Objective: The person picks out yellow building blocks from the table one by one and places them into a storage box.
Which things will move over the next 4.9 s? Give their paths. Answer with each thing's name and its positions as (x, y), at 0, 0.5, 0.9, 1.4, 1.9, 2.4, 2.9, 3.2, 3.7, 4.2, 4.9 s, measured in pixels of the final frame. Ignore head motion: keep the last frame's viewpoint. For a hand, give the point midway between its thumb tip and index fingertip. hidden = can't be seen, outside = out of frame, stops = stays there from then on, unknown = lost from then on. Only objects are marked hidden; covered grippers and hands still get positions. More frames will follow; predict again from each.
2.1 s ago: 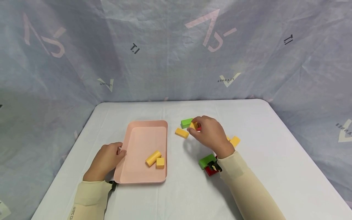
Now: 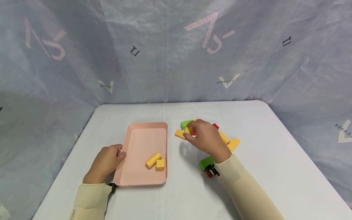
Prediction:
small yellow cube block: (189, 130) (189, 131) (189, 131) (187, 132) (184, 133) (177, 138) (172, 143) (166, 149) (159, 167) (156, 175) (158, 176)
right hand: (186, 132) (186, 132) (186, 133) (185, 134) (181, 135) (174, 140) (168, 145) (163, 152) (158, 170) (154, 178) (156, 175)

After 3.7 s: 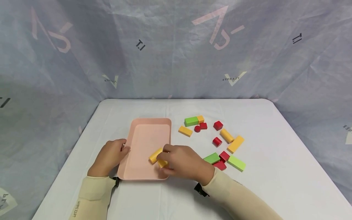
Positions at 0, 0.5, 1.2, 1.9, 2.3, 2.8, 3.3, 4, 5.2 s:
small yellow cube block: (163, 163) (160, 171) stops
right hand: (162, 166) (158, 174) (160, 170) (173, 152) (181, 143) (188, 136) (198, 130) (208, 126) (217, 123)

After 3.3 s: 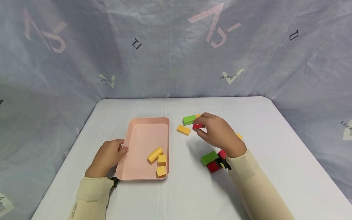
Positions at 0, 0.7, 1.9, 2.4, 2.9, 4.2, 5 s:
right hand: (195, 129) (206, 124) (215, 122) (218, 122) (220, 124) (221, 128) (222, 130)

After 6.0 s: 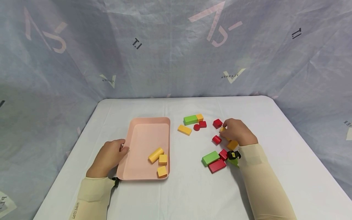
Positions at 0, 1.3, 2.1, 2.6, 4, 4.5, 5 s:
yellow cylinder block: (225, 133) (226, 131) (227, 126) (228, 125) (225, 123) (222, 122) (220, 122)
right hand: (223, 131) (225, 131) (226, 128) (226, 127) (224, 124) (221, 123) (219, 123)

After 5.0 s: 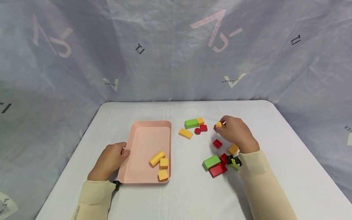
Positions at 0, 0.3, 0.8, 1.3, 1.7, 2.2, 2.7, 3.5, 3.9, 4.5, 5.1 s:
yellow cylinder block: (221, 126) (220, 125) (219, 125) (217, 126) (217, 126) (216, 127) (207, 130) (201, 132) (197, 132) (192, 134) (192, 134)
right hand: (220, 127) (219, 126) (218, 126) (217, 127) (216, 128) (215, 128) (207, 131) (200, 133) (196, 133) (192, 134) (191, 135)

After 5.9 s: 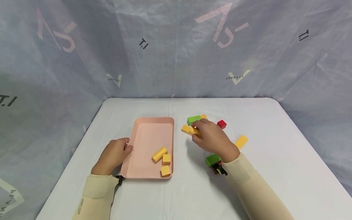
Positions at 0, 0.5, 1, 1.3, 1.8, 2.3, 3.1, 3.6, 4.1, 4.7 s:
yellow cylinder block: (195, 131) (191, 135) (188, 135) (187, 136) (183, 138) (180, 139) (175, 142) (172, 145) (168, 149) (165, 154)
right hand: (194, 132) (188, 135) (187, 136) (185, 137) (181, 139) (178, 140) (171, 144) (169, 149) (166, 152) (163, 157)

